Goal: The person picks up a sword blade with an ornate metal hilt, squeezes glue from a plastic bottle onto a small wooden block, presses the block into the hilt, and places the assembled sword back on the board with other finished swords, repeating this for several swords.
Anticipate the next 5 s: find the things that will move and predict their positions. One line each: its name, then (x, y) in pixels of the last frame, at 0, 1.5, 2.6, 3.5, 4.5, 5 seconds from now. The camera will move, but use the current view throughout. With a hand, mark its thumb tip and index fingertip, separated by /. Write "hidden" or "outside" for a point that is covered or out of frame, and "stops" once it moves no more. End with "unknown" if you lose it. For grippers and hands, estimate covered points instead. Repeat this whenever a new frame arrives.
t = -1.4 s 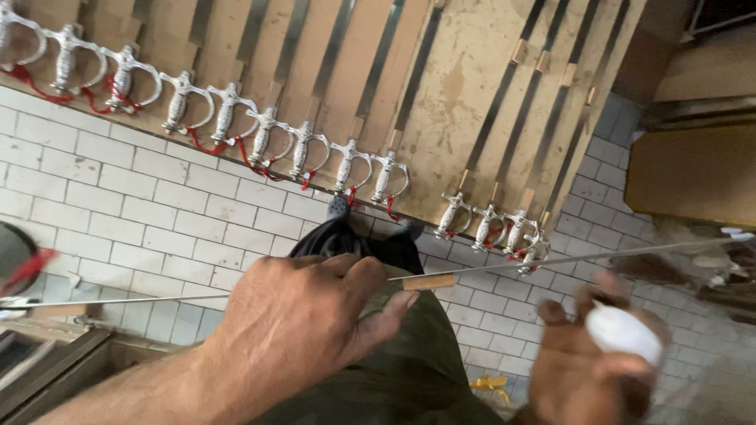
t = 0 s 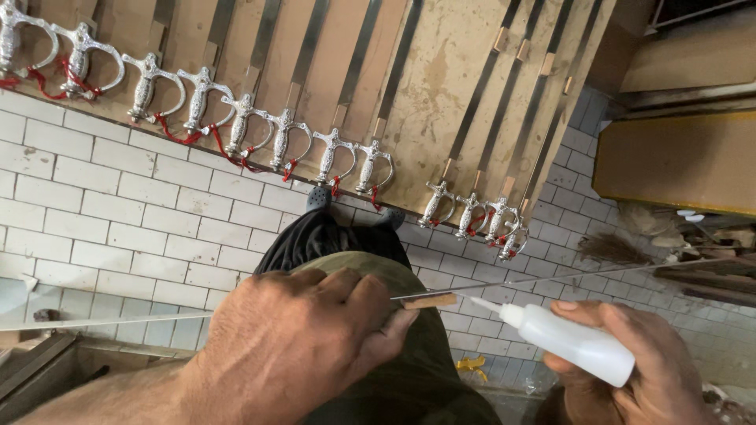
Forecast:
white plastic glue bottle: (569, 342) (492, 333) (503, 324) (464, 360) (512, 306) (603, 344)
sword with ornate silver hilt: (319, 306) (362, 285) (306, 360) (315, 321) (223, 166) (417, 118)
left hand: (403, 322)/(352, 309) (359, 306)/(321, 340) (383, 286)/(347, 361) (351, 284)/(370, 309) (272, 29)/(288, 53) (411, 108)/(433, 108)
right hand: (557, 357)/(601, 297) (468, 343)/(509, 304) (500, 347)/(541, 287) (452, 350)/(481, 335) (501, 322)/(542, 301) (605, 362)/(637, 338)

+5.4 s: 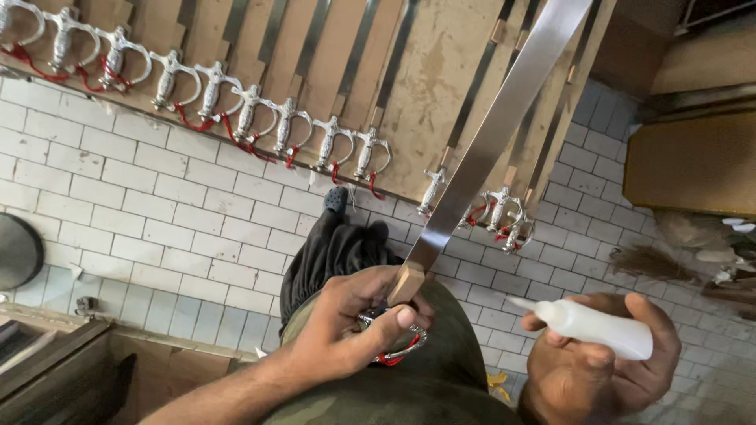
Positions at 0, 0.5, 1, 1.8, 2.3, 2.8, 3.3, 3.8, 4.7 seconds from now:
white plastic glue bottle: (593, 328) (527, 332) (537, 334) (604, 329) (603, 346) (671, 335) (619, 351) (665, 335) (555, 393)
sword with ornate silver hilt: (496, 124) (506, 177) (513, 172) (577, 199) (607, 242) (608, 264) (630, 285) (634, 278) (505, 179)
left hand: (407, 313)/(423, 294) (417, 337)/(435, 330) (424, 338)/(441, 334) (446, 311)/(482, 317) (474, 328)/(490, 351) (487, 401)/(497, 374) (502, 418)/(510, 389) (497, 418)/(511, 382) (501, 374)/(489, 281)
right hand: (602, 349)/(630, 303) (522, 345)/(561, 291) (533, 352)/(572, 296) (610, 356)/(637, 284) (602, 367)/(660, 304) (689, 370)/(713, 288) (625, 378)/(650, 304) (665, 359)/(709, 289) (556, 415)/(581, 390)

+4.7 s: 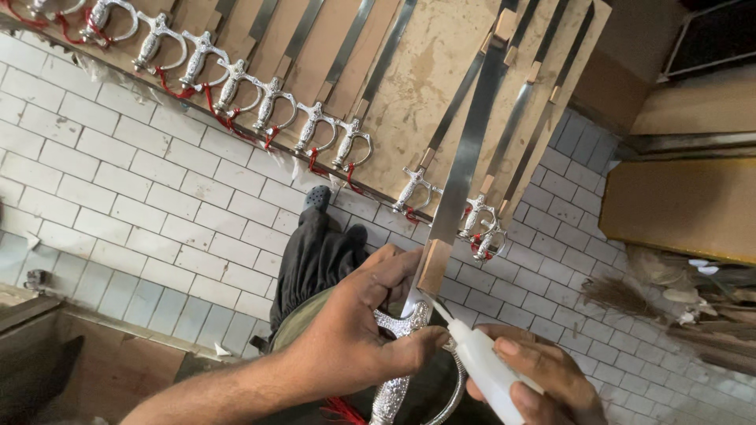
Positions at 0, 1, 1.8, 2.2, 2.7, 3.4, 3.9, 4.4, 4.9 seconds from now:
white plastic glue bottle: (494, 373) (580, 342) (549, 288) (546, 273) (578, 270) (578, 323) (542, 330) (556, 348) (569, 335)
sword with ornate silver hilt: (467, 153) (422, 81) stops
sword with ornate silver hilt: (380, 61) (380, 61) (389, 49) (396, 47) (416, 59) (535, 144) (562, 174) (566, 170) (536, 159)
left hand: (439, 345)/(440, 253) (428, 147)/(417, 112) (368, 125)/(360, 94) (365, 125)/(364, 104) (374, 213)/(380, 172) (408, 308)/(428, 300) (416, 316)/(435, 306) (412, 316)/(433, 305) (398, 307)/(425, 290)
right hand: (494, 399)/(518, 367) (580, 351)/(602, 345) (556, 303)/(573, 292) (556, 292)/(567, 269) (591, 294)/(592, 267) (590, 350)/(616, 295) (527, 349)/(577, 299) (537, 369)/(588, 317) (563, 343)/(617, 291)

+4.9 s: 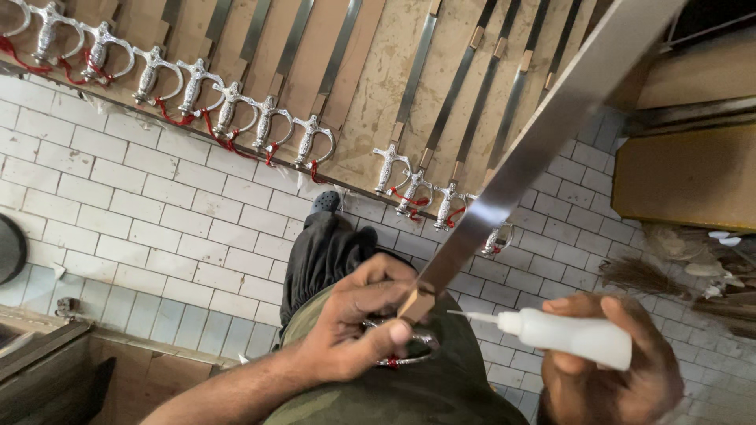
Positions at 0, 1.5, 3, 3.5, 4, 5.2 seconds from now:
white plastic glue bottle: (567, 335) (622, 349) (587, 405) (513, 388) (609, 312) (599, 287)
sword with ornate silver hilt: (526, 159) (536, 258) (478, 168) (490, 166) (495, 151) (413, 258)
left hand: (400, 320)/(425, 300) (430, 388)/(449, 355) (450, 363)/(459, 266) (463, 364)/(457, 256) (427, 341)/(432, 251) (381, 257)/(371, 273)
right hand: (562, 344)/(611, 289) (634, 386)/(682, 298) (579, 415)/(650, 382) (543, 410)/(530, 365) (612, 340)/(640, 298) (615, 314)/(593, 276)

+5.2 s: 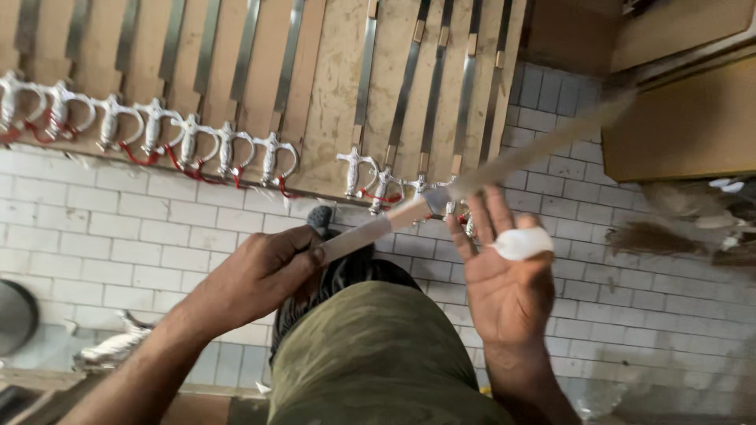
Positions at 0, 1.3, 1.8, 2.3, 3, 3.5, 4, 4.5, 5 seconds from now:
white plastic glue bottle: (522, 243) (583, 333) (509, 326) (529, 341) (524, 329) (511, 343) (522, 315) (461, 298) (447, 270)
sword with ornate silver hilt: (337, 246) (285, 305) (314, 315) (316, 318) (342, 307) (342, 306) (307, 309) (298, 325) (288, 307)
left hand: (317, 252)/(314, 270) (379, 298)/(357, 292) (387, 329)/(374, 306) (384, 332)/(371, 306) (372, 314)/(365, 297) (363, 312)/(360, 296) (335, 269)/(355, 301) (328, 266)/(324, 318) (303, 247)/(290, 304)
right hand: (539, 266)/(517, 233) (615, 357)/(602, 326) (506, 344)/(530, 303) (526, 364)/(537, 319) (526, 347)/(546, 318) (500, 367)/(528, 330) (524, 344)/(548, 308) (460, 318)/(493, 266) (434, 279)/(481, 247)

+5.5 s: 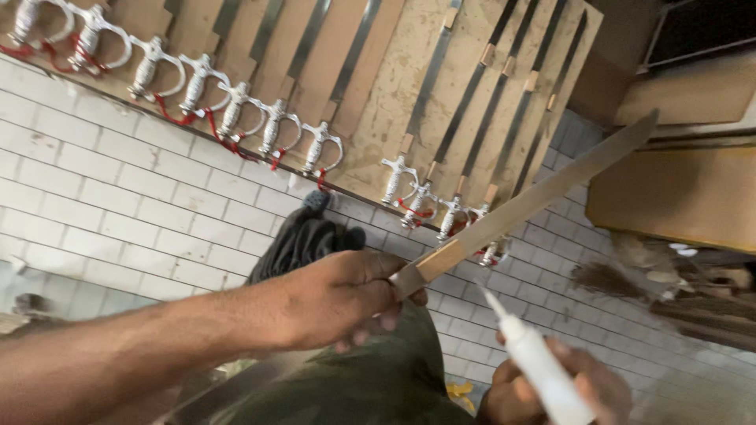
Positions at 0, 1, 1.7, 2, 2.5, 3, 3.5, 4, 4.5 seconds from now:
white plastic glue bottle: (545, 372) (393, 299) (485, 343) (490, 353) (511, 344) (513, 307) (523, 329) (561, 323) outside
sword with ornate silver hilt: (343, 321) (301, 283) (368, 88) (396, 84) stops
sword with ornate silver hilt: (351, 59) (351, 59) (351, 59) (351, 59) (351, 59) (351, 59) (344, 58) (316, 205) (388, 324)
left hand: (396, 287)/(416, 304) (339, 232)/(345, 257) (408, 3)/outside outside (384, 5)/outside (370, 26)/(357, 4) (382, 11)/(383, 11) (356, 190)/(368, 209) (435, 378)/(442, 380)
right hand: (532, 376)/(582, 344) (377, 317)/(386, 297) (510, 330)/(507, 317) (521, 338)/(520, 329) (526, 343)/(525, 333) (528, 324)/(520, 303) (534, 351)/(528, 326) (577, 355)/(569, 319) outside

